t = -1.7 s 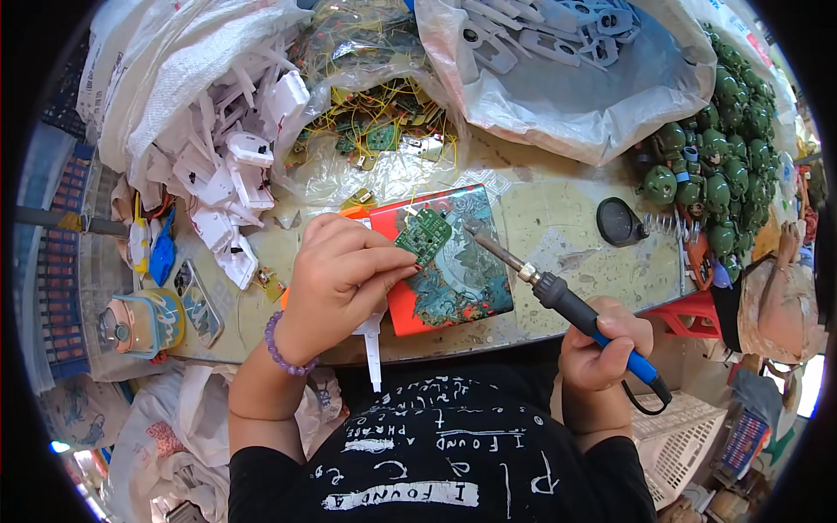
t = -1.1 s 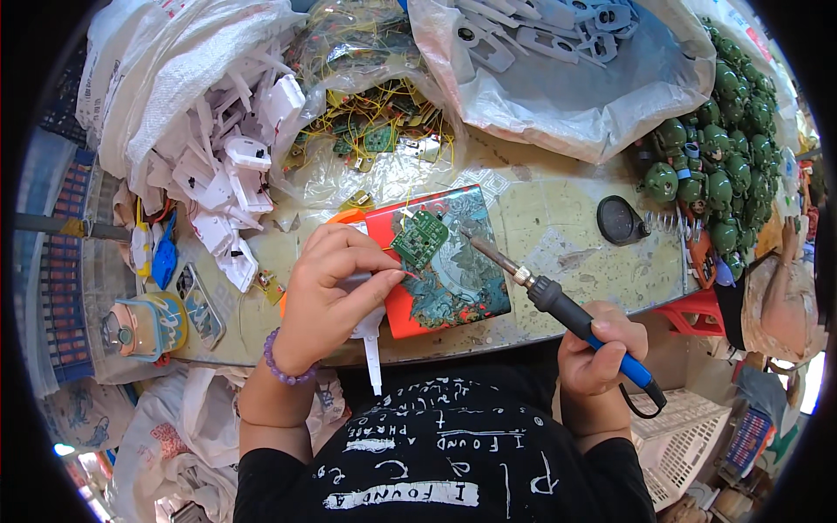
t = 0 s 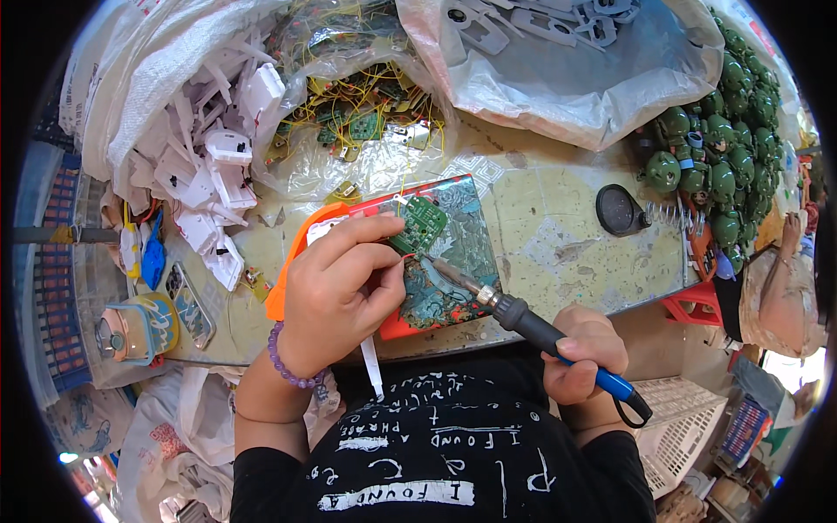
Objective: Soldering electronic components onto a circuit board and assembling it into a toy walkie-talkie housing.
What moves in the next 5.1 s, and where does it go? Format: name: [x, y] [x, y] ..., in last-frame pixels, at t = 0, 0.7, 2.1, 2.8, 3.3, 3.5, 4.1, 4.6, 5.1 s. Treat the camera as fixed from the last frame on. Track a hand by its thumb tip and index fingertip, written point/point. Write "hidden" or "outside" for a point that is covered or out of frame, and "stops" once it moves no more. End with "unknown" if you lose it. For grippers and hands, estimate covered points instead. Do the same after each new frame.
soldering iron with blue and black handle: [536, 331] [519, 343] [758, 284] [698, 226] stops
green circuit board with yellow wires: [418, 226] [418, 227] [407, 228] [416, 232] [419, 231] [429, 230] [323, 209] [306, 229] [309, 231]
white walkie-talkie front housing with speaker: hidden hidden hidden hidden [477, 38] [525, 47] [427, 245] [421, 274] [421, 274]
left hand: [392, 264]/[389, 257] [396, 263]/[392, 258] [386, 265]/[384, 260] [391, 268]/[389, 263] [395, 276]/[391, 257] [418, 267]/[412, 230] [312, 245]/[303, 166] [310, 261]/[289, 193] [309, 252]/[263, 201]
right hand: [573, 376]/[562, 344] [528, 386]/[536, 368] [781, 297]/[770, 294] [598, 188]/[602, 187] [490, 57]/[489, 48] [535, 73]/[541, 67] [469, 229]/[454, 214] [355, 233]/[342, 208] [349, 244]/[334, 225]

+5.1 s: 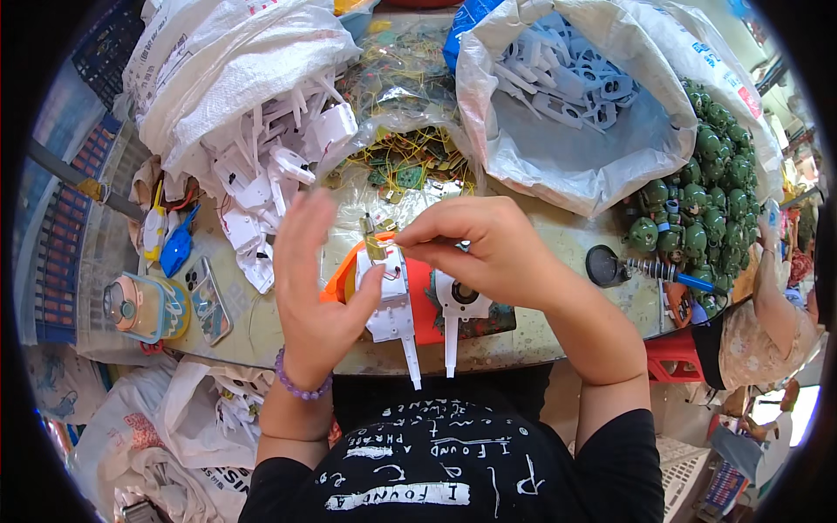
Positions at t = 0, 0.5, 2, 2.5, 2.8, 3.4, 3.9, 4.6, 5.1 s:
soldering iron with blue and black handle: [667, 272] [667, 272] [667, 272] [667, 272] [667, 272] [720, 301] [562, 369] [536, 345] [535, 342]
green circuit board with yellow wires: [375, 245] hidden [370, 306] hidden hidden hidden hidden hidden hidden
white walkie-talkie back housing: [388, 301] [388, 301] [382, 284] [390, 250] stops
white walkie-talkie front housing with speaker: [462, 288] [462, 288] [465, 266] [458, 295] stops
left hand: [368, 263]/[349, 211] [400, 255]/[406, 232] [359, 257]/[359, 246] [431, 296]/[432, 287] [429, 293]/[431, 284] [433, 288]/[431, 283] [437, 289]/[434, 285] stops
right hand: [411, 258]/[403, 242] [422, 235]/[420, 240] [514, 289]/[510, 277] [492, 279]/[482, 266] [597, 289]/[607, 277] [739, 301]/[733, 301] [572, 427]/[590, 396] [524, 401]/[549, 375] [524, 391]/[550, 370]

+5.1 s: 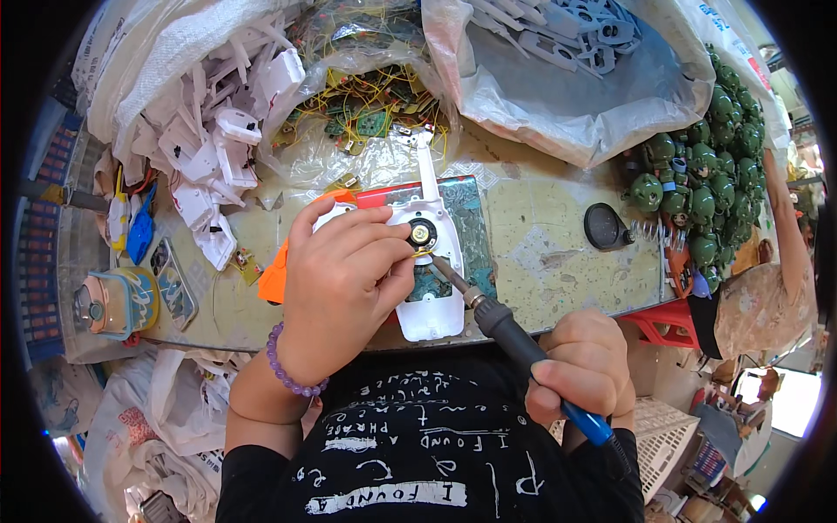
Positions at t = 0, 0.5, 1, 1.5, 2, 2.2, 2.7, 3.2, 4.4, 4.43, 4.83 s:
soldering iron with blue and black handle: [515, 343] [587, 313] [604, 313] [584, 317] [538, 323] [535, 323] [528, 330] [716, 291] [676, 243] stops
green circuit board with yellow wires: hidden hidden hidden hidden hidden hidden hidden hidden [370, 306] [370, 306] [327, 311]
white walkie-talkie back housing: [336, 216] [336, 216] [336, 216] [336, 216] [336, 216] [336, 216] [336, 216] [336, 216] [336, 216] [323, 269] [324, 257]
white walkie-talkie front housing with speaker: [428, 265] [427, 263] [422, 265] [427, 267] [430, 268] [431, 268] [433, 266] [438, 267] [444, 255] [435, 256] [394, 240]
left hand: [402, 261]/[401, 253] [400, 259]/[401, 254] [400, 280]/[396, 259] [404, 262]/[403, 254] [402, 262]/[400, 256] [400, 262]/[401, 257] [403, 262]/[404, 256] [402, 260]/[402, 256] [332, 326]/[314, 317] [345, 336]/[324, 326] [342, 313]/[328, 286]
right hand: [503, 387]/[535, 369] [621, 344]/[623, 327] [643, 334]/[637, 321] [622, 357]/[621, 331] [536, 368]/[563, 342] [532, 368]/[560, 346] [524, 373]/[548, 354] [742, 308]/[727, 305] [391, 183]/[397, 124] [387, 182]/[391, 130] [309, 169]/[306, 133]

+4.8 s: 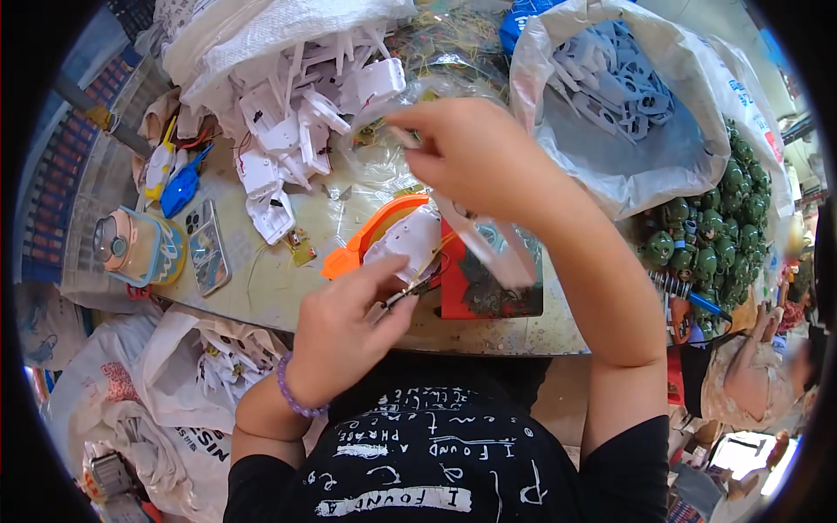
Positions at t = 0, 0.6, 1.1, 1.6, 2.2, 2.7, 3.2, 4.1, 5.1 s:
white walkie-talkie back housing: [407, 248] [375, 270] [377, 289] [197, 381] [219, 396] [219, 396] [219, 396] hidden hidden
white walkie-talkie front housing with speaker: [487, 242] [411, 256] [403, 252] [191, 371] [225, 373] stops
yellow water bottle with pink flip lid: [141, 247] [141, 247] [141, 247] [141, 247] [142, 244] [139, 247] [141, 246] [117, 258] [434, 417]
left hand: [407, 303]/[401, 276] [359, 291]/[335, 242] [404, 307]/[417, 335] [211, 373]/[231, 370] [132, 234]/[92, 230] [132, 241]/[90, 229] [132, 240]/[85, 241] [111, 276]/[73, 238] [401, 501]/[356, 419]
right hand: [411, 168]/[408, 137] [398, 370]/[384, 363] [399, 366]/[383, 356] [435, 387]/[427, 384] [440, 395]/[435, 391] [435, 390]/[430, 385] [434, 389]/[427, 385] [434, 386]/[433, 375] [436, 382]/[431, 366]

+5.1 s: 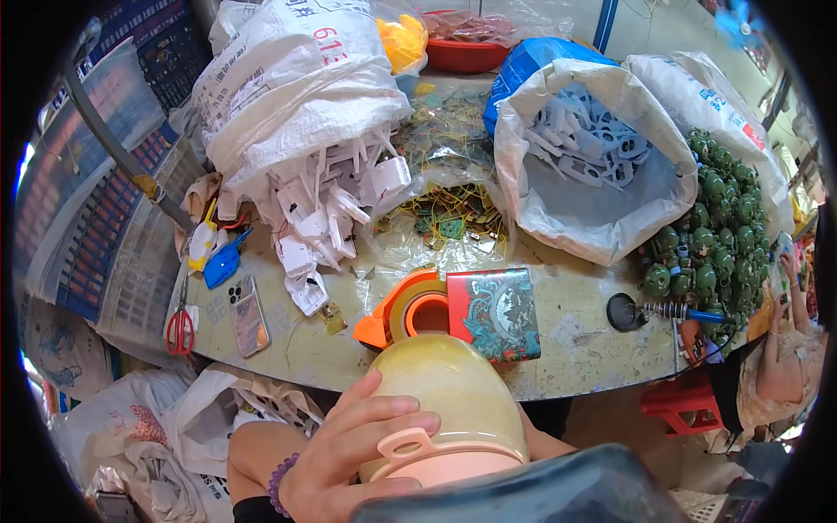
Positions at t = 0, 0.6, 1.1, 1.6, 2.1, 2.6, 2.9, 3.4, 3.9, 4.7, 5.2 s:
yellow water bottle with pink flip lid: [438, 425] [443, 424] [442, 474] [194, 315] [183, 313] [188, 307] stops
white walkie-talkie back housing: hidden hidden hidden hidden hidden hidden hidden hidden [336, 190] [420, 328] [420, 334]
left hand: [414, 506]/[377, 426] [420, 520]/[383, 425] [381, 468]/[368, 400] [180, 334]/[143, 289] [174, 305]/[145, 293] [122, 294]/[122, 281] [147, 294]/[144, 282] [237, 266]/[228, 241] [325, 203]/[326, 180] [399, 283]/[416, 267] [415, 236]/[415, 227]
right hand: [459, 435]/[453, 419] [460, 439]/[457, 417] [463, 437]/[458, 420] [474, 426]/[471, 416] [470, 422]/[467, 411] [471, 428]/[470, 418] [471, 435]/[469, 425] [473, 435]/[470, 426] [480, 432]/[479, 422] [480, 428]/[477, 415] [441, 420]/[421, 403]

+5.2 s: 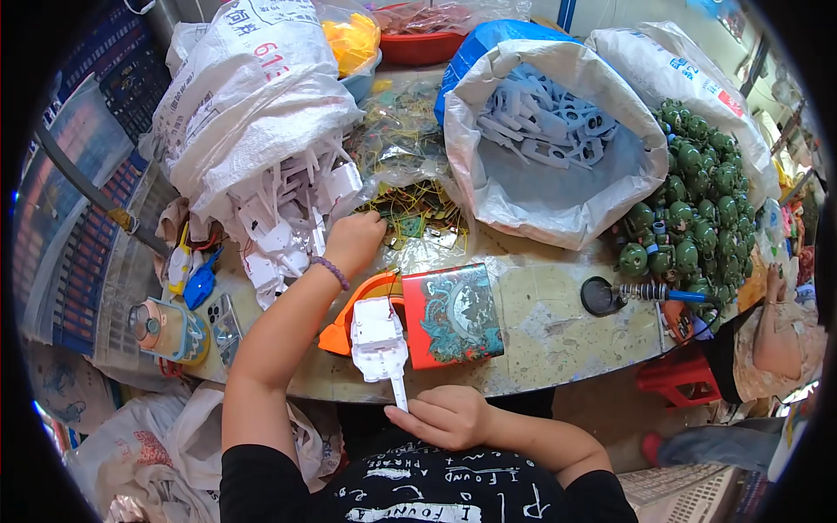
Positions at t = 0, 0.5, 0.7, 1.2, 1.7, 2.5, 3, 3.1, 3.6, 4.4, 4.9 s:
soldering iron with blue and black handle: [659, 292] [659, 292] [659, 292] [659, 292] [659, 292] [659, 292] [659, 292] [657, 293] [698, 346] [489, 398] [483, 396]
white walkie-talkie back housing: [378, 340] [379, 341] [379, 341] [379, 341] [379, 341] [389, 331] [392, 329] [392, 331] [384, 301] stops
green circuit board with yellow wires: hidden [345, 235] [373, 253] [470, 248] [436, 299] [437, 302] [445, 305] stops
left hand: [379, 237]/[378, 228] [323, 238]/[332, 239] [340, 262]/[346, 251] [381, 310]/[381, 293] [395, 313]/[387, 293] [404, 328]/[405, 318] [398, 336]/[399, 323] [397, 337]/[399, 324] [408, 337]/[409, 328] [421, 336]/[422, 323] [423, 336]/[423, 322]
right hand: [414, 421]/[389, 407] [438, 410]/[435, 396] [474, 326]/[473, 307] [475, 264]/[490, 223] [441, 305]/[436, 289] [444, 319]/[442, 292] [662, 304]/[668, 301] [677, 289]/[678, 287] [718, 363]/[714, 359] [488, 449]/[501, 427] [481, 449]/[495, 425]

